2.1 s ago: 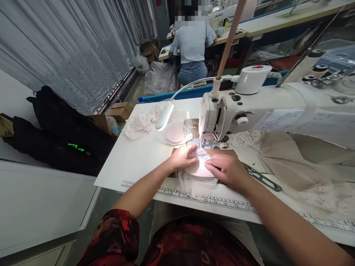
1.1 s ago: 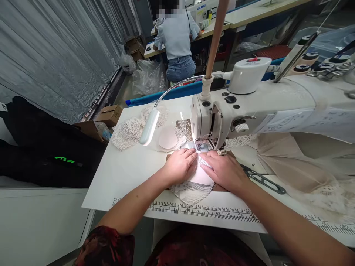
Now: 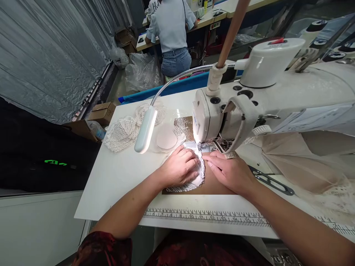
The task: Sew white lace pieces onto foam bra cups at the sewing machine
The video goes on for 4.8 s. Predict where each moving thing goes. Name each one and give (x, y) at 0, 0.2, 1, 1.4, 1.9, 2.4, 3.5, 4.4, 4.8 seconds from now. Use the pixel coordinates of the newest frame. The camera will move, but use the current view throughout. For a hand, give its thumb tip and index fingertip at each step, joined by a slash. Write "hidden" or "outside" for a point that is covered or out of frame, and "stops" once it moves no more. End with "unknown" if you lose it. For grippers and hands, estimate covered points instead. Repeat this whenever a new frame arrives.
foam bra cup with white lace: (190, 170) (189, 170) (188, 168) (187, 166) (188, 166) (185, 161) (185, 159) (187, 162) (186, 159)
left hand: (198, 173)/(200, 162) (196, 172)/(199, 161) (196, 170)/(200, 159) (195, 166)/(199, 156) (197, 169)/(201, 158) (181, 156)/(176, 159) (195, 166)/(200, 160) (193, 163)/(201, 155) (193, 161)/(200, 154)
right hand: (212, 161)/(203, 157) (214, 164)/(202, 163) (213, 162)/(201, 158) (212, 160)/(203, 154) (208, 162)/(200, 158) (200, 175)/(195, 170) (202, 173)/(197, 171) (211, 159)/(201, 154) (210, 159)/(201, 156)

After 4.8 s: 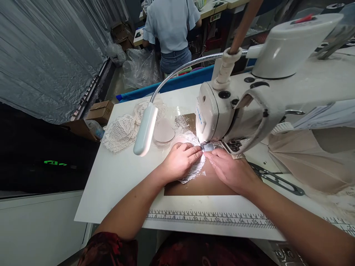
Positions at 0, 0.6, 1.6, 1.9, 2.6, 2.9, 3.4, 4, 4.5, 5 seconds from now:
foam bra cup with white lace: (189, 158) (187, 152) (186, 152) (185, 153) (185, 149) (185, 152) (185, 147) stops
left hand: (196, 160)/(203, 153) (195, 159)/(200, 150) (185, 156)/(183, 164) (189, 172)/(195, 169) (195, 166)/(200, 157) (196, 191)/(199, 184) (200, 167)/(203, 158) (200, 165)/(202, 154) (199, 170)/(202, 164) (199, 171)/(204, 164)
right hand: (214, 159)/(204, 155) (215, 159)/(204, 151) (212, 171)/(199, 171) (212, 171)/(198, 168) (212, 169)/(203, 168) (211, 169)/(203, 168) (214, 169)/(202, 166) (214, 165)/(204, 158) (210, 176)/(203, 172) (210, 176)/(205, 174)

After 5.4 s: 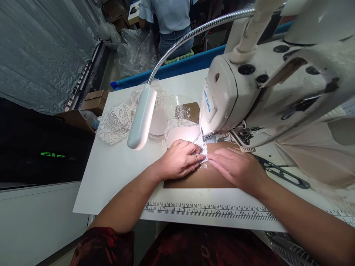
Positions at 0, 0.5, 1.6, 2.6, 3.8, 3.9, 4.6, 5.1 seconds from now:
foam bra cup with white lace: (185, 137) (185, 137) (186, 137) (182, 133) (181, 145) (180, 145) (178, 143) (181, 143)
left hand: (200, 164)/(206, 157) (200, 163)/(206, 157) (200, 164)/(206, 159) (198, 153)/(205, 146) (200, 159)/(200, 153) (202, 158)/(204, 150) (206, 158)/(206, 144) (191, 157)/(191, 161)
right hand: (214, 158)/(210, 159) (212, 157)/(209, 158) (217, 163)/(208, 162) (218, 154)/(207, 148) stops

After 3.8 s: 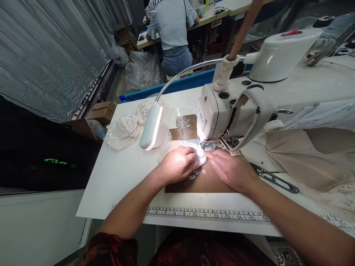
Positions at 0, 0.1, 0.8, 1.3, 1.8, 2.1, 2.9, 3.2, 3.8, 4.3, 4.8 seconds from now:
foam bra cup with white lace: (182, 151) (181, 151) (179, 150) (182, 150) (182, 152) (178, 153) (182, 150) (181, 148) (180, 145) stops
left hand: (199, 163)/(199, 159) (201, 163)/(202, 156) (204, 163)/(204, 151) (190, 162)/(191, 166) (186, 150)/(177, 157) (188, 158)/(182, 165) (202, 168)/(203, 156) (203, 166)/(203, 152) (202, 163)/(202, 150) (201, 161)/(203, 151) (197, 159)/(203, 154)
right hand: (214, 160)/(205, 156) (213, 160)/(205, 156) (216, 161)/(206, 155) (213, 158)/(207, 155) (190, 170)/(194, 155) (196, 160)/(195, 159) (213, 177)/(208, 172) (211, 175)/(207, 169) (211, 172)/(204, 166) (210, 171)/(204, 165) (208, 167)/(204, 162)

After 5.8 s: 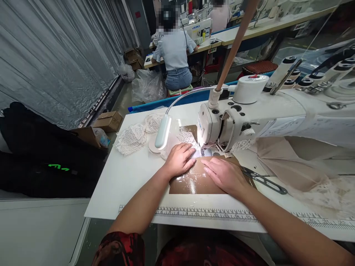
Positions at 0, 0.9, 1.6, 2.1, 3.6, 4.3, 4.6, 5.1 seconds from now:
foam bra cup with white lace: (182, 144) (198, 179) (194, 185) (195, 190) (200, 192) (206, 196) (203, 189) (200, 190)
black thread snips: (265, 182) (253, 177) (217, 169) (209, 170) (219, 184) (211, 173) (219, 173) (218, 175)
left hand: (196, 160)/(197, 150) (196, 175)/(197, 160) (198, 168)/(198, 166) (202, 174)/(204, 173) (193, 177)/(194, 182) (199, 179)/(204, 165) (190, 179)/(187, 174) (198, 168)/(195, 171)
right hand: (207, 167)/(201, 163) (256, 180)/(245, 174) (215, 171)/(204, 164) (205, 171)/(200, 170) (212, 182)/(211, 186) (202, 175)/(205, 174) (209, 174)/(209, 175) (208, 176)/(212, 181)

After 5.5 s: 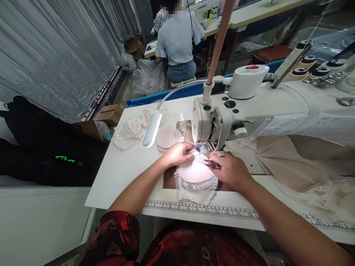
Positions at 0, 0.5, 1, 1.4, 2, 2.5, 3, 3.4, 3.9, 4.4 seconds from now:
foam bra cup with white lace: (196, 175) (195, 173) (195, 175) (190, 172) (187, 169) (185, 163) (184, 163) (185, 183) (216, 195) (216, 197)
black thread snips: (213, 164) (206, 165) (206, 165) (206, 165) (207, 167) (204, 166) (205, 166) (198, 195) (207, 182) (206, 164)
foam bra cup with white lace: (166, 137) (166, 137) (166, 137) (166, 137) (166, 137) (166, 137) (166, 137) (171, 151) (175, 170) (181, 185)
left hand: (194, 156)/(197, 153) (188, 151)/(192, 149) (196, 167)/(198, 153) (192, 164)/(199, 153) (199, 167)/(200, 155) (194, 158)/(198, 150) (193, 159)/(194, 149) (179, 149)/(180, 137) (177, 152)/(175, 155) (190, 172)/(192, 163)
right hand: (210, 164)/(209, 165) (210, 166)/(201, 158) (208, 164)/(204, 162) (207, 165)/(203, 161) (208, 164)/(202, 162) (206, 165)/(199, 157) (207, 165)/(197, 158) (201, 188)/(187, 184) (201, 180)/(210, 186) (198, 166)/(198, 170)

